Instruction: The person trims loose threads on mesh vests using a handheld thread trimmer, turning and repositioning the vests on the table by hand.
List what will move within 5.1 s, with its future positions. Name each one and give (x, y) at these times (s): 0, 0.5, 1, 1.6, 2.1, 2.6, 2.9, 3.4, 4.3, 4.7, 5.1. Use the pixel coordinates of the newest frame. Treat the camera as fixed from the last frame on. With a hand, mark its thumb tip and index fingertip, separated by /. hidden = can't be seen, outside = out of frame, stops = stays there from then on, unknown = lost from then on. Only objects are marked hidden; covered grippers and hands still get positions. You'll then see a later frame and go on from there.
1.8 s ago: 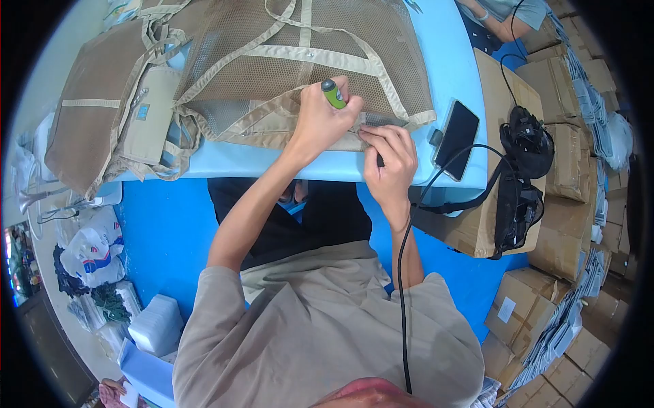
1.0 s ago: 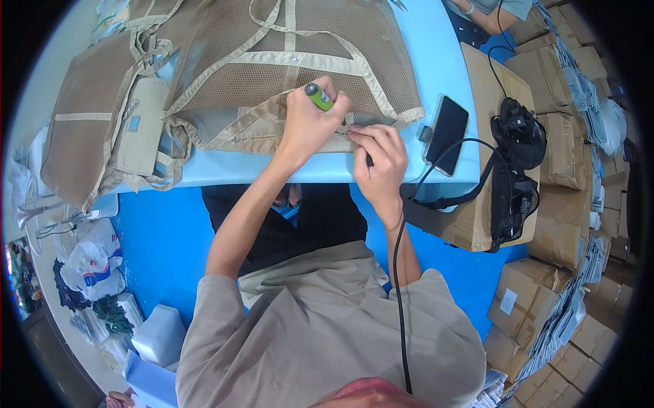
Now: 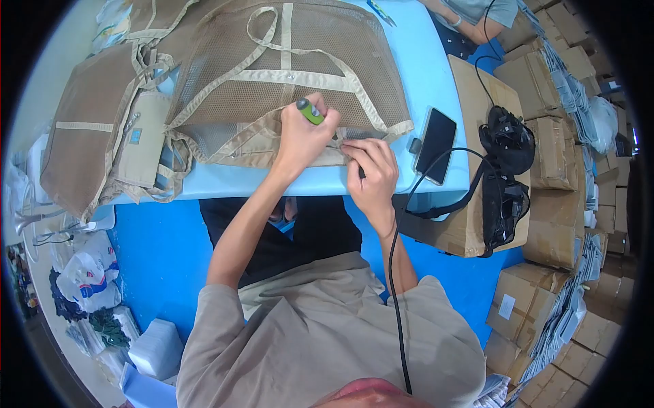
green thread trimmer: (311, 112) (302, 110) (190, 43) outside hidden (40, 201) (90, 55) outside hidden hidden outside
tan mesh vest: (285, 82) (268, 80) (281, 80) (271, 72) (76, 108) (102, 130) (83, 137) stops
tan mesh vest: hidden outside outside outside outside outside outside outside hidden hidden (171, 173)
left hand: (331, 110)/(318, 121) (327, 102)/(317, 121) (188, 49)/(180, 49) (190, 1)/(181, 12) unknown
right hand: (354, 158)/(347, 150) (376, 146)/(373, 136) (378, 142)/(382, 119) (366, 148)/(364, 153) (359, 146)/(361, 148) (358, 146)/(361, 147) (357, 147)/(361, 147) (359, 147)/(364, 147) (400, 139)/(404, 136) (400, 11)/outside (253, 86)/(285, 2)

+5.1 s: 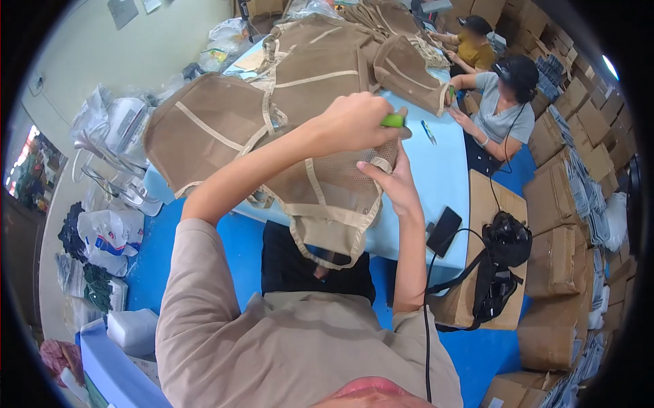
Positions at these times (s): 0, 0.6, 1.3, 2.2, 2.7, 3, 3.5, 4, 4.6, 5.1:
green thread trimmer: (394, 121) (272, 128) (255, 124) (273, 109) (290, 149) (310, 147) (283, 178) (254, 179) (296, 141) (271, 138)
tan mesh vest: (322, 178) (332, 168) (378, 163) (366, 130) (376, 168) (390, 163) (379, 180) (360, 176) (374, 166) (371, 148)
left hand: (394, 130)/(379, 121) (285, 128)/(270, 142) (281, 128)/(284, 110) (293, 109)/(284, 115) (312, 148)/(303, 158) (335, 157)/(320, 159) (308, 185)/(295, 190) (273, 174)/(270, 185) (311, 145)/(312, 129) (287, 135)/(286, 132)
right hand: (361, 162)/(379, 128) (380, 167)/(393, 141) (441, 199)/(462, 169) (385, 171)/(402, 148) (424, 201)/(420, 193) (424, 211)/(416, 195) (428, 216)/(411, 211) (385, 236)/(400, 225) (379, 230)/(389, 219) (391, 196)/(416, 185)

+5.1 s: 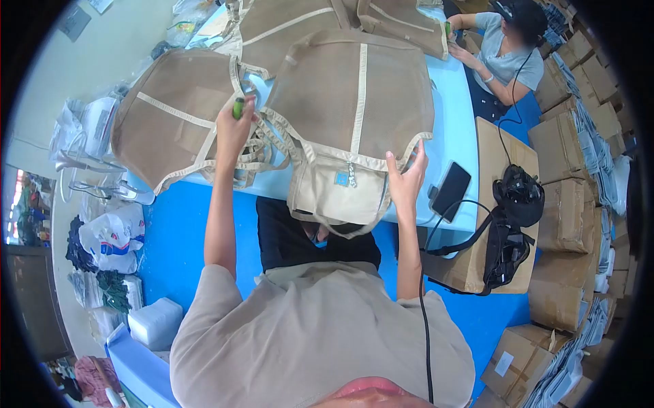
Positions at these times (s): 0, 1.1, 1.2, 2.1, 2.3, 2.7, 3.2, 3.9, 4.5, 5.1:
green thread trimmer: (238, 108) (263, 132) (266, 139) (289, 161) stops
left hand: (256, 102)/(255, 97) (281, 125)/(295, 127) (274, 120)/(293, 125) (309, 153)/(301, 164) (305, 154)/(297, 163) stops
right hand: (388, 156)/(416, 141) (309, 182)/(307, 172) (309, 182)/(309, 174) (317, 190)/(313, 185) stops

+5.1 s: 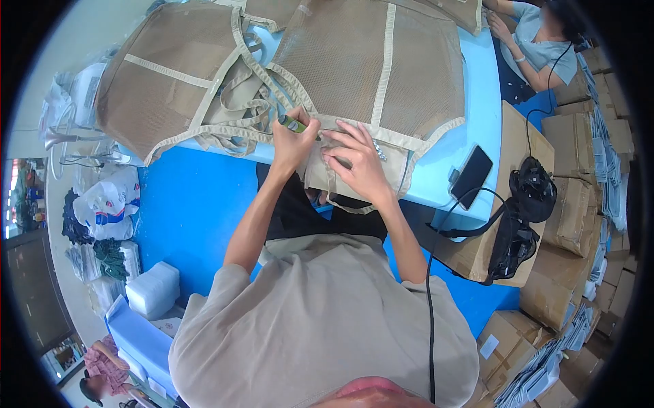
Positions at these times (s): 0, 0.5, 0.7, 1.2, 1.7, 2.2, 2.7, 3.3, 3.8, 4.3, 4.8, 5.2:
green thread trimmer: (293, 124) (296, 125) (296, 125) (289, 123) (292, 124) (290, 125) (399, 107) (418, 114) (418, 120) stops
tan mesh vest: (373, 83) (373, 83) (373, 83) (373, 83) (372, 82) (381, 83) (381, 83) (383, 82) stops
left hand: (314, 119)/(305, 130) (319, 118)/(310, 129) (320, 118)/(309, 129) (312, 116)/(303, 129) (312, 118)/(303, 129) (308, 117)/(301, 128) (422, 111)/(408, 121) (434, 117)/(421, 123) (433, 124)/(423, 127) stops

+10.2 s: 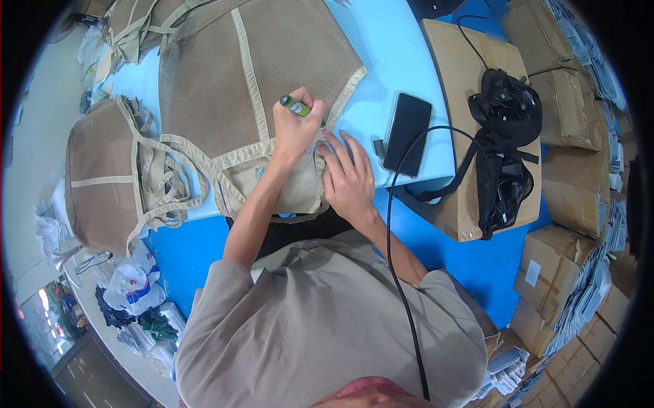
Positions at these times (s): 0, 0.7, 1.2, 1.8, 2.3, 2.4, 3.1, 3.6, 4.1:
green thread trimmer: (296, 106) (191, 155) (186, 171) (161, 164) (193, 133) (191, 137) (150, 111) (165, 113) (179, 110)
tan mesh vest: (253, 90) (241, 97) (227, 106) (219, 118) (240, 102) (233, 107) (236, 98) (232, 101) (232, 102)
left hand: (317, 100)/(308, 111) (193, 126)/(214, 151) (194, 175)/(191, 160) (180, 159)/(179, 155) (202, 138)/(199, 143) (200, 140)/(197, 143) (149, 92)/(169, 107) (171, 96)/(183, 112) (192, 98)/(190, 115)
right hand: (328, 168)/(323, 146) (327, 173)/(317, 155) (329, 137)/(314, 112) (307, 114)/(303, 113) (301, 97)/(307, 88) (271, 106)/(276, 92) (215, 146)/(209, 128) (218, 153)/(203, 142) (216, 156)/(203, 140)

